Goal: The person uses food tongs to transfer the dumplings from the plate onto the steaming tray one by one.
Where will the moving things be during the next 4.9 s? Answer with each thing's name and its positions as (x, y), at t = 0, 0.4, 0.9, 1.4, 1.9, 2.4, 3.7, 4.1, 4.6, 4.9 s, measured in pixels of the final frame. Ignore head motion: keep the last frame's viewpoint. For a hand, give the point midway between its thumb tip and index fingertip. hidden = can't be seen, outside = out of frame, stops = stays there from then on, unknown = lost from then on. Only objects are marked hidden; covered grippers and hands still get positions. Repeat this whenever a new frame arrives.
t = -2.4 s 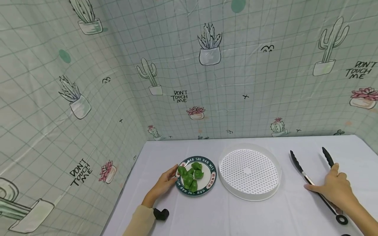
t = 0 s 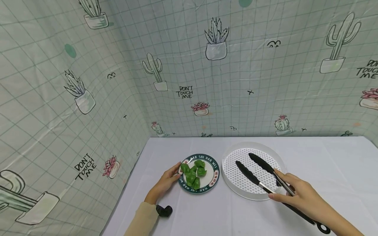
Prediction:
black and steel food tongs: (281, 191) (256, 194) (239, 200) (226, 198) (221, 196) (220, 197) (235, 186) (248, 178) (259, 172) (261, 170)
broad green leaf-shaped dumpling: (196, 184) (196, 184) (196, 184) (196, 184) (196, 184) (196, 182) (211, 169) (223, 160) (236, 156) (239, 156)
right hand: (271, 180) (249, 186) (231, 192) (220, 192) (217, 191) (214, 191) (226, 180) (239, 171) (251, 166) (253, 164)

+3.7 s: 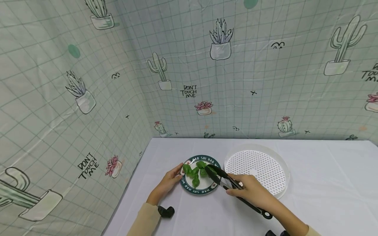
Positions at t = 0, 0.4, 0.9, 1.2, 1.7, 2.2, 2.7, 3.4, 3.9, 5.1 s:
black and steel food tongs: (236, 187) (248, 180) (260, 174) (262, 173) (263, 170) (266, 167) (267, 166) (241, 189) (229, 195) (222, 201)
broad green leaf-shaped dumpling: (211, 169) (224, 161) (238, 157) (241, 157) (242, 156) (244, 154) stops
right hand: (226, 181) (240, 172) (252, 168) (254, 166) (256, 165) (260, 161) (259, 160) (234, 181) (222, 190) (217, 193)

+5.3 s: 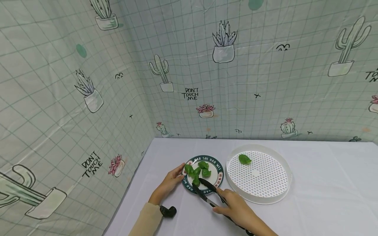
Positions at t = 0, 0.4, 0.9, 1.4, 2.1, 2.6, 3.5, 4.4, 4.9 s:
black and steel food tongs: (220, 205) (225, 204) (241, 194) (256, 187) (276, 180) (282, 181) (283, 181) (264, 180) (244, 187)
small green leaf-shaped dumpling: (196, 182) (198, 179) (212, 165) (229, 157) (250, 153) (258, 154) stops
right hand: (215, 196) (218, 195) (233, 184) (249, 177) (269, 171) (275, 171) (277, 171) (257, 171) (237, 177)

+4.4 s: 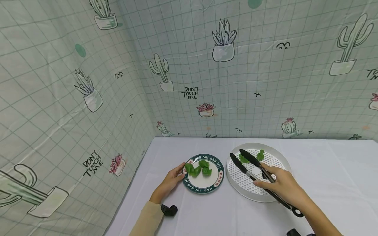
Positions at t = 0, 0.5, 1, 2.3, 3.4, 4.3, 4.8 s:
black and steel food tongs: (263, 180) (243, 187) (232, 190) (223, 191) (227, 190) (251, 192) (265, 189)
green leaf-shaped dumpling: (207, 172) (207, 172) (207, 172) (205, 168) (205, 165) (220, 162) (234, 161)
right hand: (257, 171) (236, 177) (225, 181) (218, 184) (221, 182) (242, 182) (256, 180)

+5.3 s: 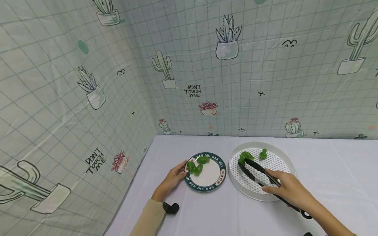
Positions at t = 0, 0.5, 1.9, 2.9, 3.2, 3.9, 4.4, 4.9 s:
black and steel food tongs: (273, 186) (270, 185) (259, 179) (226, 183) (226, 184) (230, 186) (226, 188) (221, 188)
right hand: (262, 176) (260, 177) (252, 171) (221, 175) (220, 177) (223, 178) (221, 181) (216, 182)

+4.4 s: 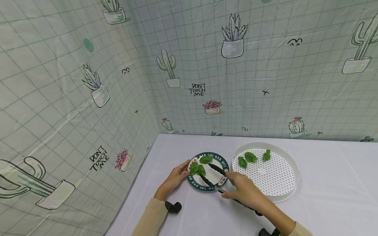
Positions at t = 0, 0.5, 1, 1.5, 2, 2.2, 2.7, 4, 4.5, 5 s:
black and steel food tongs: (230, 188) (225, 188) (224, 189) (228, 190) (235, 192) (241, 193) (256, 198) (285, 198) (285, 191) (282, 185)
green leaf-shaped dumpling: (201, 170) (201, 170) (201, 170) (204, 170) (208, 169) (210, 170) (222, 169) (245, 171) stops
right hand: (225, 181) (219, 182) (219, 183) (223, 182) (228, 183) (232, 185) (247, 187) (273, 188) (272, 184) (270, 179)

